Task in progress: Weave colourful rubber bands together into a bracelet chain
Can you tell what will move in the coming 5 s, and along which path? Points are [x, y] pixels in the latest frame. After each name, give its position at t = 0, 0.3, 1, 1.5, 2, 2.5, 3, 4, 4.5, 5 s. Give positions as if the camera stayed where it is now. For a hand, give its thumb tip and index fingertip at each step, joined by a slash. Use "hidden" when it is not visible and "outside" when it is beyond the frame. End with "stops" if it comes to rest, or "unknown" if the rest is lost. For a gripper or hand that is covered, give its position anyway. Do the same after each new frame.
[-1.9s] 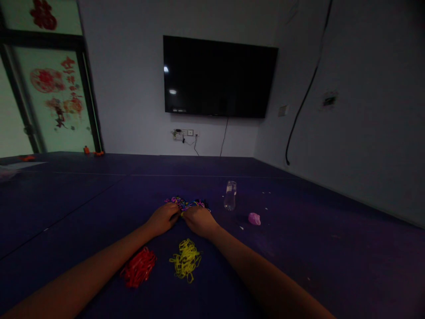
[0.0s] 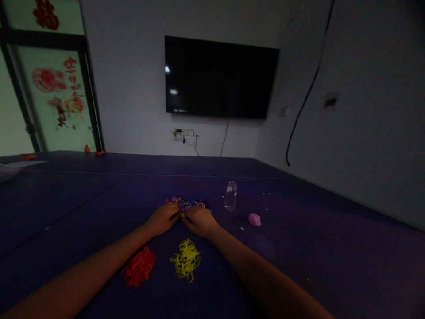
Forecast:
yellow rubber band: [183, 214] [183, 214] [184, 212] [184, 213] [185, 213] [187, 211] [188, 209] [188, 240] [186, 242] [185, 242]
left hand: [180, 215]/[179, 220] [180, 214]/[179, 219] [182, 214]/[179, 219] [183, 214]/[180, 219] [184, 215]/[182, 220] [184, 216]/[190, 208] [180, 211]/[183, 207] [175, 208]/[172, 212] stops
right hand: [184, 221]/[184, 221] [184, 221]/[184, 219] [183, 219]/[185, 217] [184, 219]/[186, 218] [187, 218]/[186, 218] [188, 217]/[187, 216] [188, 215]/[187, 215] [193, 250]/[191, 252] [186, 247]/[185, 254] [185, 247]/[185, 255]

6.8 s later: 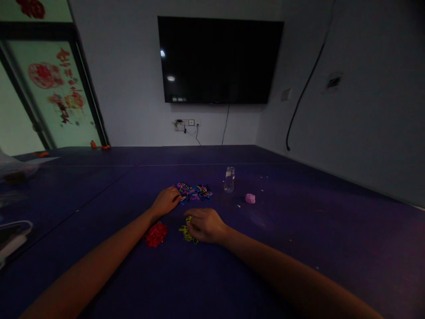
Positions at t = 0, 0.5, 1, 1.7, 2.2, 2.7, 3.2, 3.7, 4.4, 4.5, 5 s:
right hand: [188, 227]/[189, 229] [190, 225]/[191, 229] [190, 228]/[192, 230] [190, 228]/[191, 229] [189, 228]/[190, 228] [188, 229]/[189, 228] [199, 202]/[195, 202] [194, 199]/[186, 199] [193, 201]/[191, 203] [193, 201]/[191, 202] [188, 205]/[182, 200]

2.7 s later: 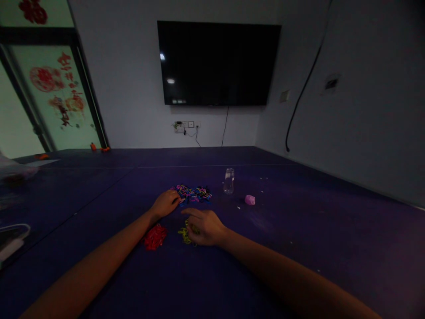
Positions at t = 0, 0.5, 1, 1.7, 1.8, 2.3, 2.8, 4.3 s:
right hand: [187, 231]/[188, 230] [198, 204]/[194, 204] [193, 201]/[185, 201] [192, 202]/[191, 205] [192, 203]/[190, 203] [187, 207]/[181, 202] stops

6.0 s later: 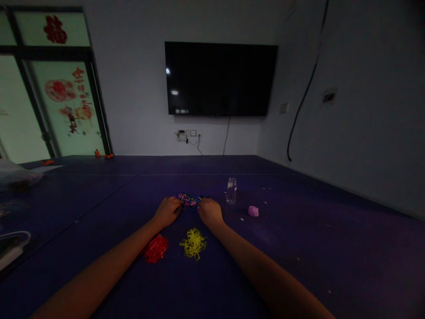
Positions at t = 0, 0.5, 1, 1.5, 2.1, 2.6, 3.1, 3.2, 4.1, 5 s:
left hand: [181, 210]/[182, 213] [183, 208]/[177, 213] [170, 201]/[175, 201] [172, 202]/[179, 201] [178, 206]/[179, 208] [184, 211]/[190, 208] [181, 207]/[184, 208] [182, 209]/[186, 208] stops
right hand: [202, 208]/[200, 209] [201, 209]/[199, 210] [200, 209]/[199, 210] [201, 210]/[197, 210] [202, 210]/[196, 209] [199, 207]/[194, 207] [198, 207]/[195, 208] [197, 207]/[195, 208] [193, 210]/[195, 209] [191, 213]/[192, 214]

